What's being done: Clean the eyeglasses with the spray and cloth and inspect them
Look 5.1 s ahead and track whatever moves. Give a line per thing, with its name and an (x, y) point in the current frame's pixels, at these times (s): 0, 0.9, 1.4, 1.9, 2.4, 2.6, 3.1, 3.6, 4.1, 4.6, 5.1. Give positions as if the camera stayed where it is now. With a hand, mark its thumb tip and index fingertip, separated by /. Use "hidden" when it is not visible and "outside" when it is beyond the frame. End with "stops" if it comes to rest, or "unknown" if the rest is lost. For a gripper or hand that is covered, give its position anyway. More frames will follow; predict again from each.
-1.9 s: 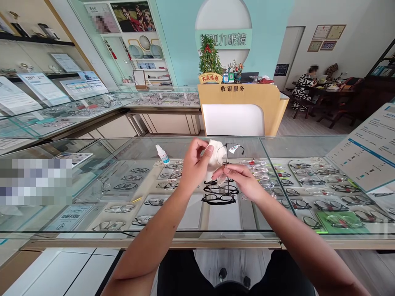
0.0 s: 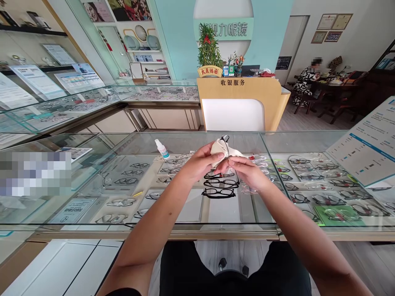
cream cleaning cloth: (222, 151) (221, 151) (219, 152) (225, 152) (223, 151) (224, 150) (221, 154) (223, 152) (220, 153) (219, 161) (222, 158)
left hand: (229, 155)/(222, 158) (232, 155)/(221, 154) (231, 153)/(224, 158) (228, 150)/(225, 150) (230, 154)/(226, 158) (232, 156)/(224, 160) (221, 145)/(220, 159) (225, 158)/(223, 155) (233, 159)/(224, 158) (221, 146)/(218, 159) (228, 160)/(224, 156)

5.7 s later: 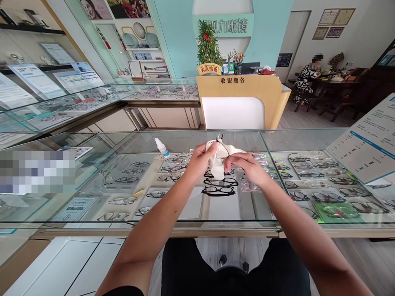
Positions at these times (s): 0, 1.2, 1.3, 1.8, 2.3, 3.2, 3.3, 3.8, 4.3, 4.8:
cream cleaning cloth: (220, 159) (232, 167) (233, 168) (232, 174) (231, 175) (230, 167) (230, 167) (232, 168) (232, 169) (233, 165)
thin half-rim eyeglasses with tag: (226, 153) (240, 144) (239, 144) (233, 149) (232, 149) (234, 147) (233, 146) (234, 146) (235, 146) (239, 145)
left hand: (218, 143)/(216, 156) (230, 150)/(229, 159) (232, 153)/(229, 163) (234, 154)/(233, 166) (240, 163)/(233, 166) (238, 155)/(232, 163) (234, 153)/(229, 164) (244, 170)/(236, 164) (235, 157)/(234, 162) (230, 150)/(233, 160)
right hand: (228, 159)/(228, 172) (242, 143)/(232, 150) (241, 143)/(230, 150) (233, 149)/(222, 155) (232, 150)/(221, 156) (232, 148)/(219, 151) (232, 150)/(220, 151) (236, 147)/(226, 152) (237, 147)/(227, 152) (239, 145)/(230, 148)

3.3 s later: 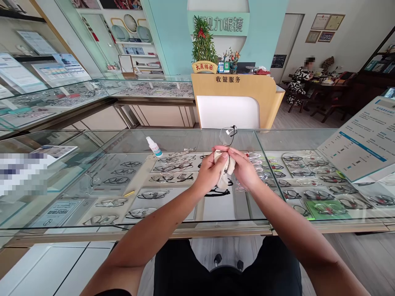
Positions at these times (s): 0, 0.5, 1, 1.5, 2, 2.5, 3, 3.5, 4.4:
cream cleaning cloth: (225, 168) (228, 169) (227, 170) (228, 165) (221, 153) (217, 161) (199, 152) (205, 153) (175, 119)
thin half-rim eyeglasses with tag: (228, 146) (229, 147) (231, 146) (234, 145) (240, 145) (257, 133) (233, 138) (229, 152) (215, 84)
left hand: (229, 153)/(224, 164) (239, 171)/(231, 164) (230, 157)/(230, 163) (225, 150)/(228, 160) (219, 148)/(230, 147) (215, 141)/(219, 144) (213, 147)/(207, 137) (226, 159)/(217, 137) (203, 96)/(163, 61)
right hand: (227, 150)/(215, 151) (231, 147)/(221, 152) (232, 147)/(222, 152) (234, 145)/(225, 148) (228, 151)/(219, 150) (250, 137)/(240, 144) (240, 146)/(234, 159) (236, 150)/(230, 161) (234, 101)/(267, 55)

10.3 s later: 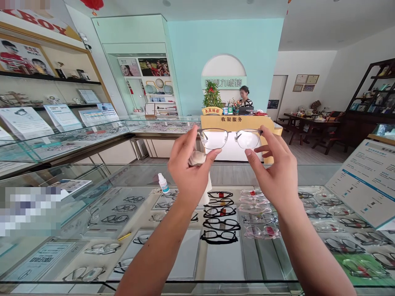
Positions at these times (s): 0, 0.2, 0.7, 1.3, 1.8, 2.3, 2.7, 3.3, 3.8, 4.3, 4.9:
cream cleaning cloth: (200, 164) (200, 167) (200, 166) (200, 166) (200, 162) (203, 166) (204, 169) (208, 172) (208, 161) (208, 172) (208, 185)
thin half-rim eyeglasses with tag: (231, 139) (229, 138) (228, 138) (228, 138) (234, 141) (235, 142) (231, 142) (236, 144) (236, 149) (238, 153) (242, 159)
left hand: (220, 148)/(200, 124) (218, 146)/(198, 124) (217, 146)/(197, 124) (216, 145)/(196, 125) (223, 151)/(201, 129) (224, 151)/(202, 127) (220, 151)/(199, 126) (224, 150)/(206, 128) (232, 159)/(221, 135) (236, 162)/(225, 138) (238, 172)/(225, 139)
right hand: (248, 150)/(256, 125) (249, 149)/(256, 124) (250, 149)/(255, 124) (259, 144)/(259, 123) (268, 136)/(259, 132) (269, 135)/(261, 134) (267, 138)/(258, 136) (270, 138)/(263, 132) (252, 149)/(249, 150) (249, 153)/(247, 158) (248, 159)/(248, 164)

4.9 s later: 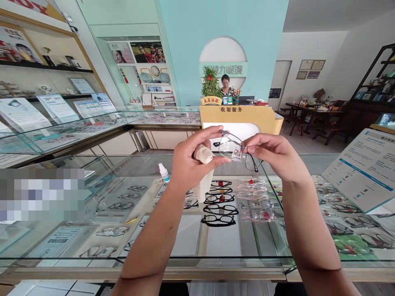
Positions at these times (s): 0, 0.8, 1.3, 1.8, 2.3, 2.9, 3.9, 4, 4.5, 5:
cream cleaning cloth: (202, 172) (137, 212) (119, 215) stops
thin half-rim eyeglasses with tag: (238, 148) (213, 181) (191, 180) (185, 199) (182, 225) (184, 227) (185, 228) (185, 228) (185, 228) hidden
dark thin-framed eyeglasses: hidden (185, 208) (185, 208) (185, 208) (185, 208) (185, 208) (188, 207) (187, 208) (217, 172) (231, 175)
left hand: (234, 161)/(222, 128) (155, 179)/(140, 185) (204, 190)/(206, 185) (191, 184)/(188, 187) (175, 219)/(176, 221) (178, 223)/(180, 223) (179, 203)/(179, 205) (181, 197)/(180, 199) (222, 165)/(215, 168) (232, 175)/(226, 179)
right hand: (243, 148)/(244, 154) (220, 168)/(223, 172) (206, 172)/(202, 178) (203, 186)/(209, 193) (225, 182)/(226, 183) (228, 185)/(228, 189) (234, 191)/(233, 193) (234, 190)/(233, 192) (238, 179)/(240, 176) (236, 179)/(237, 179)

